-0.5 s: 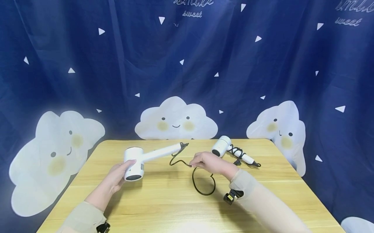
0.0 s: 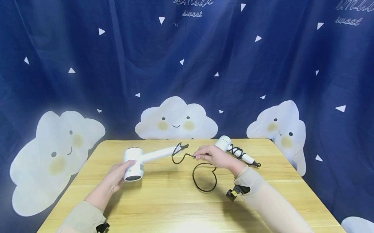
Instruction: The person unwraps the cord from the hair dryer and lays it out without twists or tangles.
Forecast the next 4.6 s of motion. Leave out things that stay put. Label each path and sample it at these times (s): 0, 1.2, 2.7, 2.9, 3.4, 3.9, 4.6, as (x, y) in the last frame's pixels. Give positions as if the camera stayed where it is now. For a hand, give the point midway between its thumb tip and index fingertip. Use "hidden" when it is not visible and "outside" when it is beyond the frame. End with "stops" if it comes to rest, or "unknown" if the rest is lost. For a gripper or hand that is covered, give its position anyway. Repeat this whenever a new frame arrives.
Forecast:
white long-handled hair dryer: (139, 162) (141, 165) (137, 163) (135, 163) (129, 165) (118, 168) (107, 173)
black power cord: (202, 162) (214, 147) (225, 149) (228, 148) (233, 151) (235, 151) (236, 150)
left hand: (133, 164) (135, 167) (130, 165) (128, 165) (122, 167) (113, 170) (102, 175)
right hand: (193, 159) (204, 137) (221, 148) (224, 150) (231, 153) (238, 155) (244, 155)

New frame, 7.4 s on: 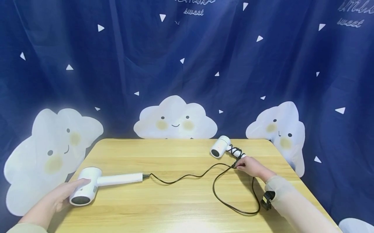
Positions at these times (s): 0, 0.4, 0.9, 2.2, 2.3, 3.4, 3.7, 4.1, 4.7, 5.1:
black power cord: (230, 166) (230, 167) (230, 169) (229, 170) (229, 170) (229, 167) (230, 162) (230, 155) (230, 147) (229, 140)
right hand: (235, 169) (235, 170) (237, 171) (248, 176) (248, 178) (249, 182) (251, 172) (254, 156) (254, 137) (252, 128)

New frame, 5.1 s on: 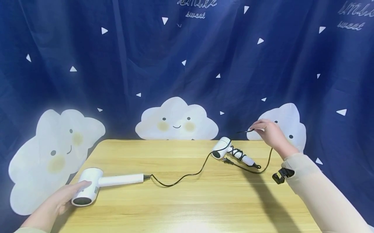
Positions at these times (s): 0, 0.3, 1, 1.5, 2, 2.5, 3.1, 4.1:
black power cord: (230, 142) (233, 147) (231, 170) (227, 174) (227, 175) (226, 175) (226, 176) (225, 179)
right hand: (253, 130) (258, 134) (265, 172) (261, 186) (260, 189) (261, 189) (260, 190) (255, 181)

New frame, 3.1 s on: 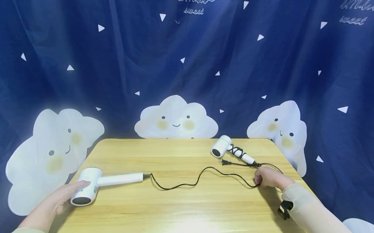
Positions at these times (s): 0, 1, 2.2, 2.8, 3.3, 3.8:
black power cord: (226, 174) (225, 177) (225, 178) (225, 178) (225, 180) (224, 183)
right hand: (260, 188) (255, 179) (236, 166) (238, 163) (244, 158) (250, 150)

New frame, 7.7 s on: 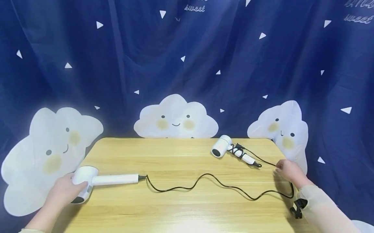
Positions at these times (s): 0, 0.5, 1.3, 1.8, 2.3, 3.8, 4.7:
left hand: (78, 179) (79, 180) (77, 180) (75, 180) (77, 179) (132, 156) (167, 154)

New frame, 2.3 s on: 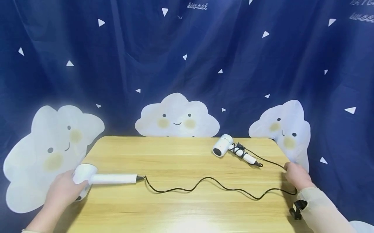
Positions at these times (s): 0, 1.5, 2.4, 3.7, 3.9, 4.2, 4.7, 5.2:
left hand: (79, 177) (133, 155) (168, 153) (195, 157) (197, 156) (200, 155) (206, 156) (207, 156)
right hand: (287, 173) (269, 161) (252, 155) (243, 150) (241, 151) (241, 154) stops

